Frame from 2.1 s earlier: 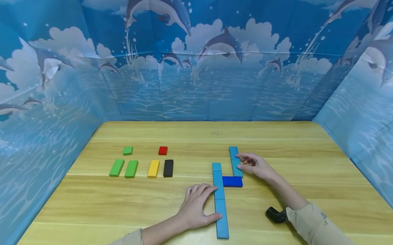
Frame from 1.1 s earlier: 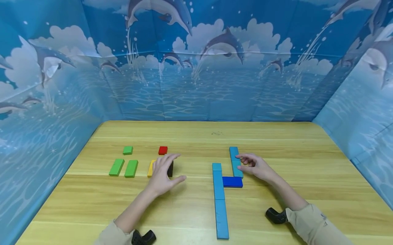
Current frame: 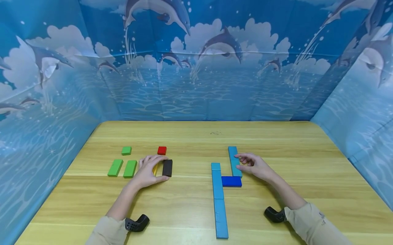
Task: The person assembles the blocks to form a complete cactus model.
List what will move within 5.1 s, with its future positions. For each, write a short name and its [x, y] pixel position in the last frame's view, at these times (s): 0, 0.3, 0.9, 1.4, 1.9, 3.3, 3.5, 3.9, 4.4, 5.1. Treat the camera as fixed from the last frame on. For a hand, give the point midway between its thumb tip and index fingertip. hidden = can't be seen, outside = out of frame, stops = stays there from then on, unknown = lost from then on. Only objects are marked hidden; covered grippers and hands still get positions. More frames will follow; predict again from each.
black rectangular block: [167, 167] [170, 166] [198, 152] [209, 152] [212, 152] [215, 155] stops
left hand: [175, 168] [178, 166] [205, 153] [217, 151] [220, 152] [220, 153] [221, 153] [216, 148] [189, 152] [162, 165]

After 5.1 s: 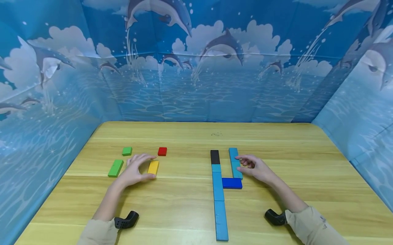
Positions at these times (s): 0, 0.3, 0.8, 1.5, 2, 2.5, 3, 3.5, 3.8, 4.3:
yellow rectangular block: [153, 169] [153, 169] [153, 169] [176, 151] [198, 142] [207, 140] [212, 141] [214, 142] stops
left hand: [162, 166] [161, 168] [160, 169] [184, 152] [205, 142] [214, 140] [219, 140] stops

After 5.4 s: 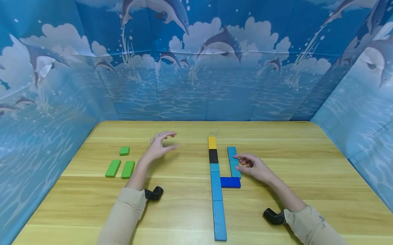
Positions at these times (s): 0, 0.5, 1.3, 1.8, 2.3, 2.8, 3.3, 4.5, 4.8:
small red square block: [161, 151] [161, 151] [161, 150] [175, 138] [193, 133] [202, 134] [205, 134] [211, 133] [212, 134]
left hand: [183, 140] [166, 149] [166, 150] [181, 139] [198, 134] [207, 134] [211, 133] [220, 135] [220, 136]

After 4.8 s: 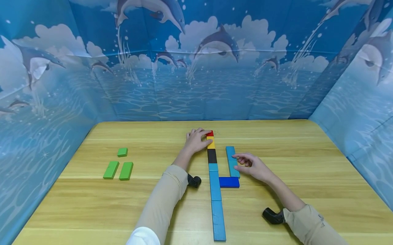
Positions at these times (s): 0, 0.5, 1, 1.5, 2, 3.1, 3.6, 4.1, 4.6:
left hand: [218, 135] [218, 135] [218, 136] [216, 133] [201, 128] [131, 159] [116, 168] [115, 173] [115, 174]

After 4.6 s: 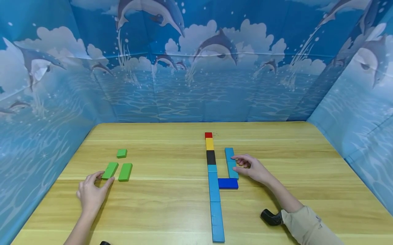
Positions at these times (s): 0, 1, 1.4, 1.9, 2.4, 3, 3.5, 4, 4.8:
green rectangular block: [110, 171] [113, 161] [147, 154] [184, 157] [196, 165] stops
left hand: [114, 175] [117, 166] [150, 158] [185, 160] [198, 165] [201, 165] [201, 165] [186, 156] [135, 168]

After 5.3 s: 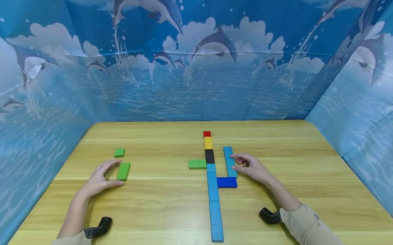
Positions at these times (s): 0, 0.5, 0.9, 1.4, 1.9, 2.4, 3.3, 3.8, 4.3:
green rectangular block: [123, 171] [123, 171] [130, 167] [162, 152] [182, 149] [189, 150] stops
left hand: [128, 171] [128, 172] [135, 167] [167, 153] [187, 150] [194, 150] stops

